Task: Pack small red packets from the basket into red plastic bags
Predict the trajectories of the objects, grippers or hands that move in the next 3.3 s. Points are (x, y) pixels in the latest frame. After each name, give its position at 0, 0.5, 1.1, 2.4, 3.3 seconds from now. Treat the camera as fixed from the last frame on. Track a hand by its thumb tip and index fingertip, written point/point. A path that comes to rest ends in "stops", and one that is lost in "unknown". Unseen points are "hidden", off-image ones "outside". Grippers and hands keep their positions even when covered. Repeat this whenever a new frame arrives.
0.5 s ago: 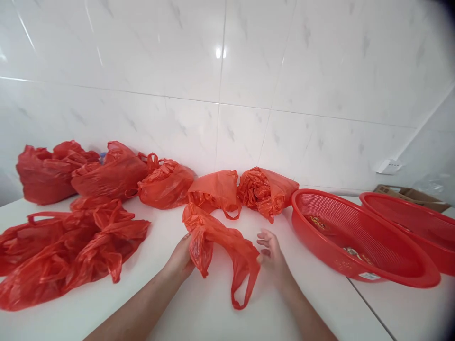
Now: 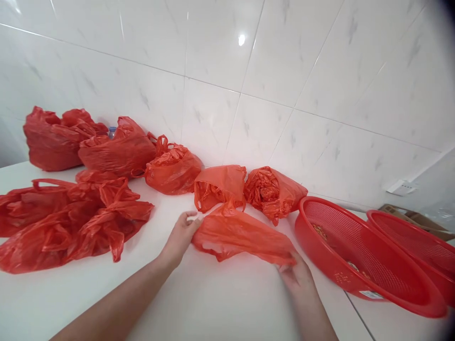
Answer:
empty red plastic bag: (240, 237) (241, 270) (261, 245) (258, 256) (236, 255)
left hand: (205, 219)/(203, 217) (213, 255)/(221, 259) (222, 241)/(220, 248) (231, 244)/(240, 240) (216, 222)/(216, 224)
right hand: (282, 245)/(283, 242) (271, 254)/(275, 244) (248, 262)/(239, 249) (255, 273)/(250, 245) (344, 296)/(330, 280)

